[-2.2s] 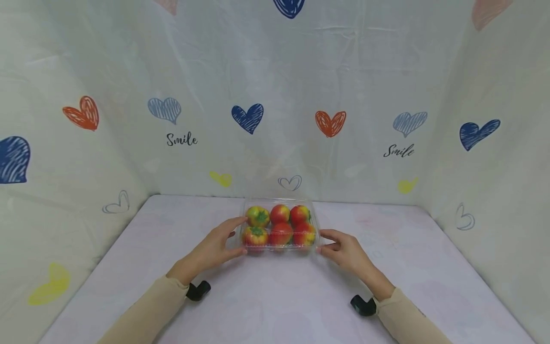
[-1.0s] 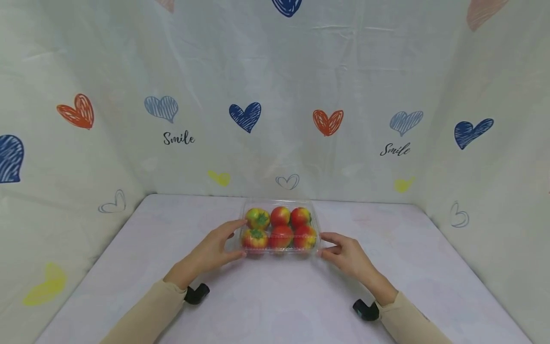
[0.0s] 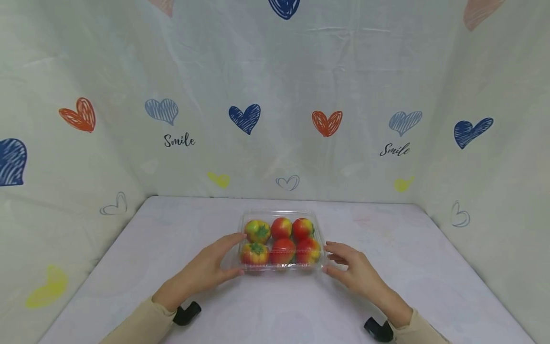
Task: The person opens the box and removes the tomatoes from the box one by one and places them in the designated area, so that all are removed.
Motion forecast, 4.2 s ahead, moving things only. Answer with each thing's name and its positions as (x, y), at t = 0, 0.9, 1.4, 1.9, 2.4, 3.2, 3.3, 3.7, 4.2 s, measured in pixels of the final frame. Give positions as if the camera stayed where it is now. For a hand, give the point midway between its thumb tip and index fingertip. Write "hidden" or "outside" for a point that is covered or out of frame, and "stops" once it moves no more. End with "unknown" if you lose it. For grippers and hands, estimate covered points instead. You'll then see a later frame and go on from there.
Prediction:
clear plastic clamshell box: (281, 242) (281, 240) (281, 238) (281, 236) (281, 232) stops
red and yellow tomato: (308, 251) (309, 253) (309, 253) (309, 253) (309, 253) (309, 253) (309, 253) (310, 259) (310, 263)
left hand: (240, 257) (238, 236) (237, 220) (239, 210) (236, 205) (236, 193) (235, 192) (237, 187) (240, 185)
right hand: (321, 261) (327, 239) (327, 223) (325, 213) (323, 203) (323, 193) (322, 192) (322, 187) (322, 184)

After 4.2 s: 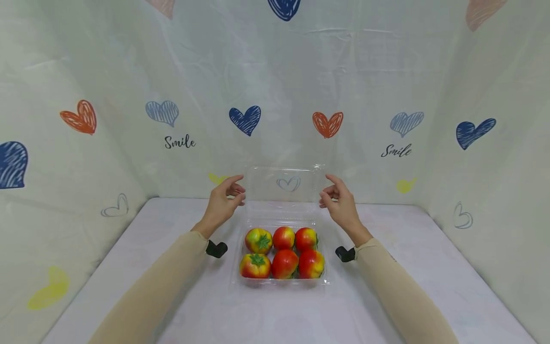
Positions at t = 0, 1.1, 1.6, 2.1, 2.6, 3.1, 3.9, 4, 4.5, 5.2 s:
clear plastic clamshell box: (283, 232) (281, 239) (282, 244) (282, 250) stops
red and yellow tomato: (307, 239) (307, 248) stops
red and yellow tomato: (311, 265) (313, 275) stops
left hand: (240, 187) (240, 193) (240, 199) (241, 205) (242, 209) (242, 211) (239, 214) (237, 215) (232, 226) (237, 241)
right hand: (322, 185) (318, 193) (314, 197) (312, 203) (312, 209) (312, 212) (317, 213) (318, 212) (320, 213) (317, 222)

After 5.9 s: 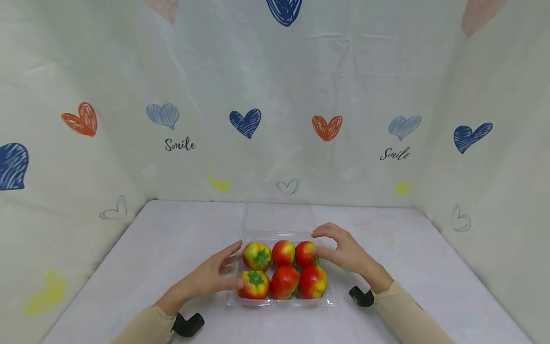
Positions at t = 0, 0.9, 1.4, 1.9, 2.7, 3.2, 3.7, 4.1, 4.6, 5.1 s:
right hand: (310, 246) (305, 253) (304, 253) (304, 254) (305, 254) (304, 255) (305, 257) (305, 258) (307, 257) (308, 252)

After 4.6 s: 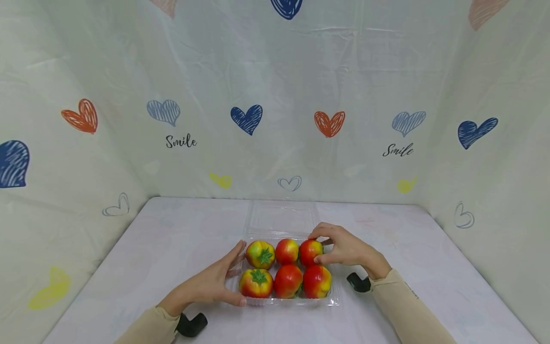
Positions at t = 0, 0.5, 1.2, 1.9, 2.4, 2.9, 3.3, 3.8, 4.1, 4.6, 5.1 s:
red and yellow tomato: (311, 252) (312, 250) (312, 245) (313, 240) (312, 238) (313, 236) (314, 235) (314, 235) (317, 234) (322, 230) (334, 222)
right hand: (309, 254) (311, 250) (310, 244) (311, 237) (312, 236) (311, 234) (310, 234) (311, 233) (313, 232) (318, 228) (330, 220)

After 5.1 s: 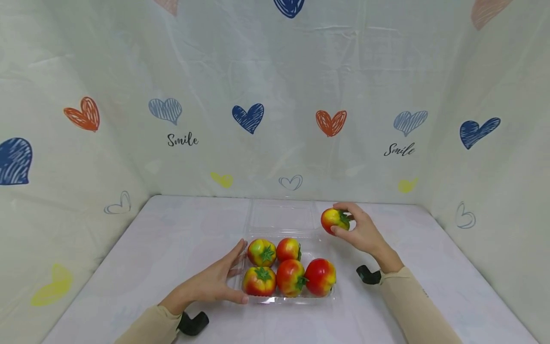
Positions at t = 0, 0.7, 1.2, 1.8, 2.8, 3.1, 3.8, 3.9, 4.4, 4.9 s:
red and yellow tomato: (335, 222) (345, 224) (344, 229) stops
right hand: (331, 220) (340, 223) (338, 228) (336, 229) (334, 228) (334, 228) (333, 226) (331, 224) (322, 228) (320, 246)

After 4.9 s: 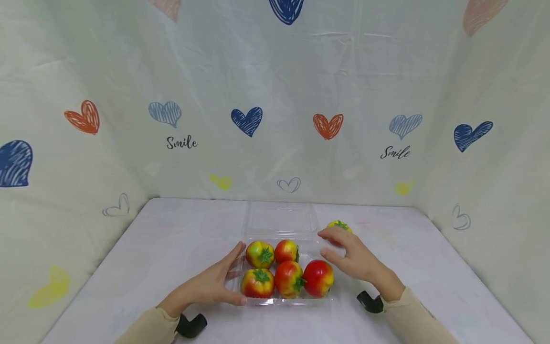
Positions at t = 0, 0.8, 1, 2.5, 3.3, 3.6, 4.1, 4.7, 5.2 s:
red and yellow tomato: (319, 278) (319, 278) (319, 277) (319, 272) (321, 266) (323, 263) (327, 255) (329, 251) (333, 246)
right hand: (318, 247) (315, 274) (315, 278) (317, 274) (318, 268) (319, 264) (323, 256) (327, 252) (331, 249)

